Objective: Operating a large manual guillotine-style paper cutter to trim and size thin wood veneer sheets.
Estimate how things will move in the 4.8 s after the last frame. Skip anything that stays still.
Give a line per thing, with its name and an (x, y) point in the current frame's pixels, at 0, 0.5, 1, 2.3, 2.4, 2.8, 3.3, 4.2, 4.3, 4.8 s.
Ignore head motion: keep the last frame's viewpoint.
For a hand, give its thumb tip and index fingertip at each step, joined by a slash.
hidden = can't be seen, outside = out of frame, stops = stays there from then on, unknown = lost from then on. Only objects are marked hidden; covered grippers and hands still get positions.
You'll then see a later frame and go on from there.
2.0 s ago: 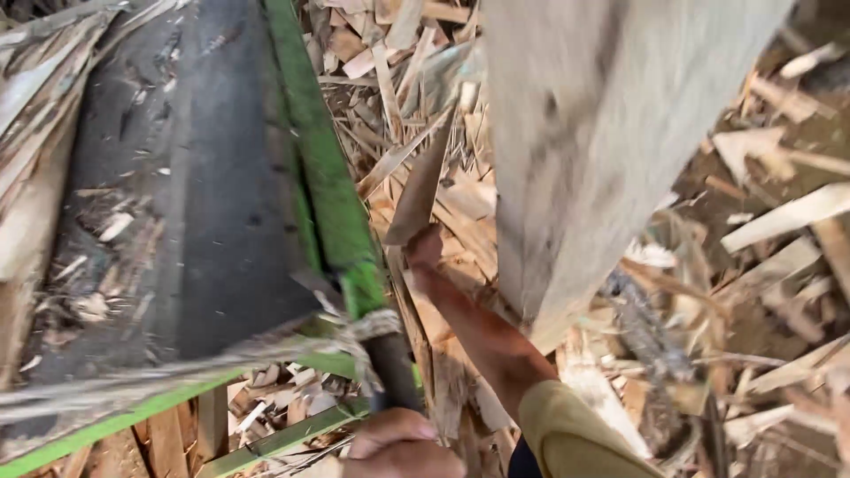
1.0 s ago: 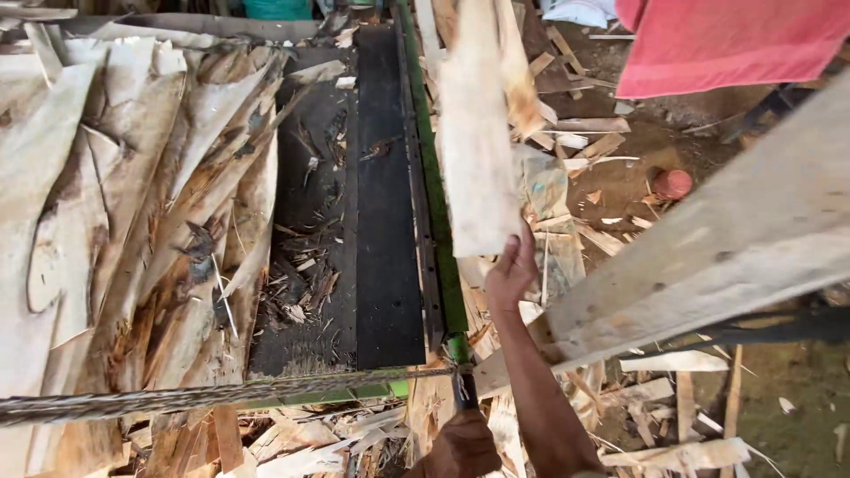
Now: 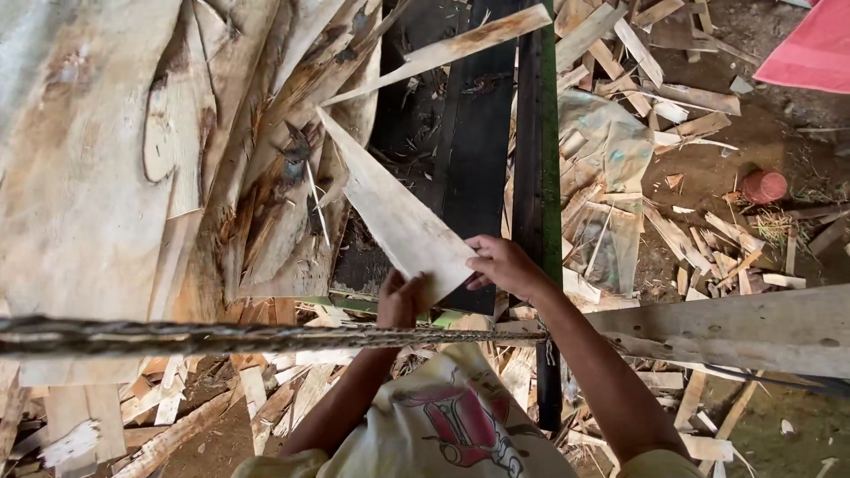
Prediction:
green cutter blade arm with black handle: (538, 186) (560, 196) (580, 195) (572, 195) (572, 195) (572, 195) (572, 195) (584, 177) (584, 182) (617, 189)
pale tapered veneer piece: (405, 226) (328, 240) (322, 293) (343, 311) (346, 309) (290, 356) (333, 294) (468, 197) (473, 197) (478, 205)
narrow brown-stained veneer strip: (465, 44) (447, 90) (435, 121) (504, 108) (501, 103) (499, 100) (447, 82) (500, 98) stops
left hand: (413, 279)/(419, 280) (303, 330)/(308, 299) (262, 367)/(265, 330) (257, 341)/(262, 331) (264, 345)/(267, 337) (205, 394)/(207, 382) (208, 346)/(209, 330) (422, 182)/(427, 173) (432, 177)/(437, 168) (435, 184)/(440, 177)
right hand: (471, 257)/(466, 246) (572, 254)/(576, 242) (586, 280)/(606, 260) (492, 196)/(507, 192) (488, 203)/(504, 198) (496, 195)/(501, 196) (456, 158)/(460, 149) (574, 326)/(585, 321) (570, 326)/(586, 319) (604, 341)/(622, 329)

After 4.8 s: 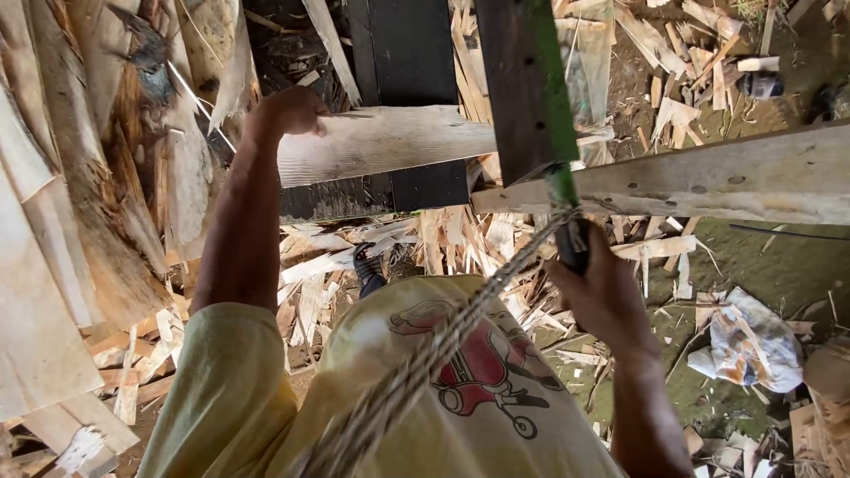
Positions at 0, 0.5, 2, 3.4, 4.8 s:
green cutter blade arm with black handle: (529, 73) (485, 93) (495, 102) (487, 98) (434, 86)
pale tapered veneer piece: (385, 142) (377, 152) (440, 103) (403, 126) hidden
narrow brown-stained veneer strip: (325, 29) (325, 29) (325, 29) (325, 29) (158, 48)
left hand: (326, 137)/(330, 125) (327, 153)/(326, 112) (444, 130)/(404, 84) (405, 149)/(386, 137) (303, 166)/(282, 166)
right hand: (546, 264)/(565, 242) (502, 271)/(518, 254) (509, 267)/(530, 235) (494, 269)/(506, 251) (465, 295)/(479, 282)

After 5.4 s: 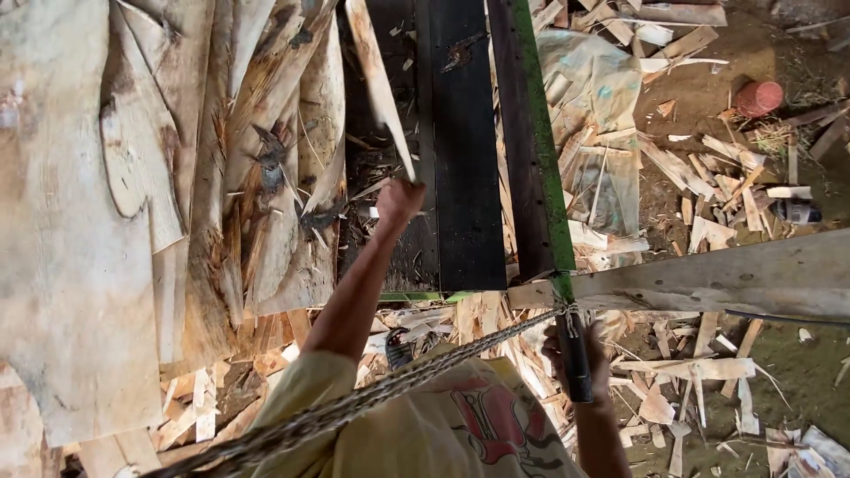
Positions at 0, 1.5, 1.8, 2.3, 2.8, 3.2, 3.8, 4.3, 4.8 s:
green cutter blade arm with black handle: (534, 153) (579, 211) (562, 212) (556, 211) (565, 214) (573, 216) (572, 223) (557, 212) (558, 210)
narrow brown-stained veneer strip: (371, 60) (430, 212) (430, 210) (432, 211) (419, 200) (484, 217) (485, 199) (501, 178) (503, 187)
left hand: (418, 188)/(416, 202) (439, 217)/(437, 216) (443, 215)/(441, 219) (443, 216)/(442, 223) (438, 209)/(441, 207) (440, 248)/(436, 248) (474, 255)/(465, 246) (485, 225)/(489, 193) (480, 236)/(491, 206)
right hand: (585, 329)/(559, 317) (566, 362)/(577, 333) (547, 355)/(564, 335) (545, 349)/(559, 334) (553, 361)/(566, 359) (549, 351)/(562, 350) (549, 358)/(567, 328) (541, 354)/(563, 322) (548, 354)/(570, 321)

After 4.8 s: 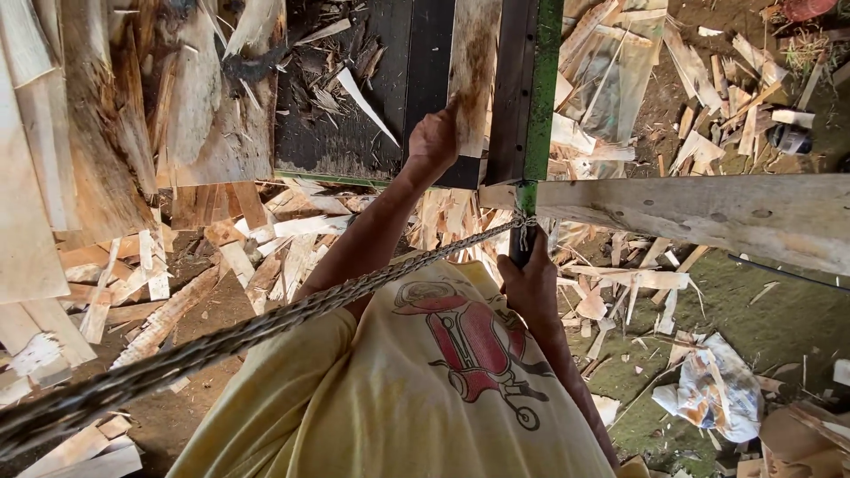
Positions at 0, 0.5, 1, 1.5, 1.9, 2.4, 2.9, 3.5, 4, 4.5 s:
green cutter blade arm with black handle: (527, 80) (548, 76) (518, 72) (471, 73) (453, 46) (398, 61) stops
narrow brown-stained veneer strip: (473, 66) (472, 67) (474, 52) (341, 105) (293, 121) (318, 142) (276, 149) (309, 155) (309, 156) (269, 110)
left hand: (443, 128)/(459, 91) (445, 123)/(455, 86) (448, 131)/(452, 98) (351, 188)/(340, 168) (314, 208)/(311, 193) (338, 229)/(328, 206) (305, 179)/(313, 185) (313, 216)/(322, 196) (337, 226)/(339, 213) (324, 228)/(326, 210)
right hand: (502, 257)/(530, 224) (521, 261)/(545, 227) (476, 253)/(492, 239) (456, 246)/(473, 229) (473, 241)/(498, 214) (342, 229)/(348, 216) (346, 231)/(358, 212) (348, 219)/(347, 216) (350, 216)/(352, 215) (327, 211)/(330, 205)

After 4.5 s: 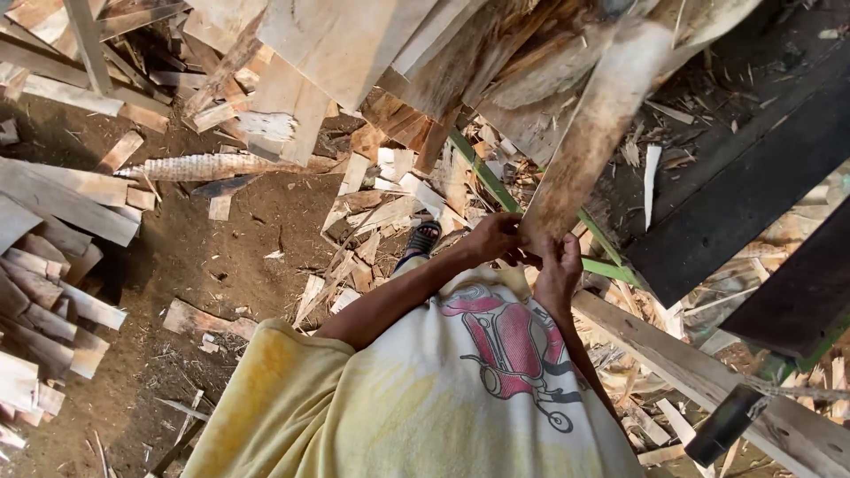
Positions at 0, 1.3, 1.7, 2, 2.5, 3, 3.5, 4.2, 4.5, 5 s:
narrow brown-stained veneer strip: (594, 137) (459, 227) hidden hidden hidden hidden hidden hidden hidden hidden
large notched veneer sheet: (339, 37) (339, 37) (339, 37) (339, 37) outside outside outside (553, 56) (619, 67) (691, 11)
left hand: (526, 239)/(531, 226) (465, 242)/(469, 242) (404, 190)/(412, 192) (452, 146)/(455, 134) (367, 125)/(318, 111) (382, 134)/(366, 129) (456, 235)/(468, 249) (348, 173)/(337, 184) (378, 155)/(369, 170) (481, 166)/(478, 167)
right hand: (546, 234)/(547, 230) (509, 270)/(507, 251) (498, 256)/(496, 238) (501, 282)/(504, 269) (480, 243)/(476, 233) (449, 142)/(439, 136) (591, 194)/(582, 183) (589, 304)/(592, 285) (636, 298)/(637, 271) (709, 242)/(678, 231)

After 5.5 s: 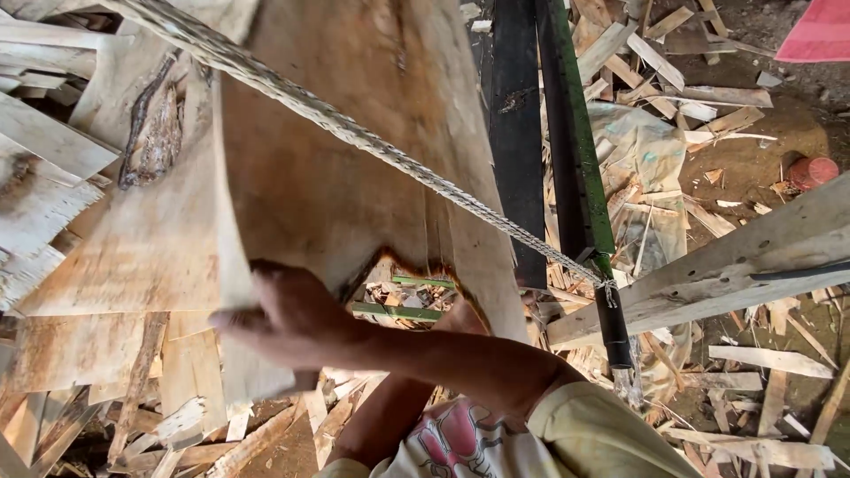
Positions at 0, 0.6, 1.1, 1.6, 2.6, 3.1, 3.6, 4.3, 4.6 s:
green cutter blade arm with black handle: (578, 153) (578, 153) (544, 170) (553, 170) (545, 178) (536, 190) (541, 194) (542, 192) (550, 188)
large notched veneer sheet: (365, 146) (441, 166) (421, 186) (418, 193) (409, 203) (417, 208) (423, 208) (423, 207) (427, 201)
left hand: (394, 309)/(424, 302) (456, 313)/(466, 309) (467, 308)/(461, 309) (471, 313)/(470, 314) (472, 314)/(466, 303) (466, 300)/(468, 295) (485, 320)/(478, 327) (488, 305)/(485, 308) (492, 302)/(487, 306)
right hand: (218, 327)/(261, 314) (531, 338)/(554, 318) (580, 343)/(564, 339) (578, 369)/(586, 355) (590, 390)/(597, 376) (575, 393)/(585, 386) (574, 397)/(585, 394) (593, 394)/(599, 388) (604, 394)/(609, 382)

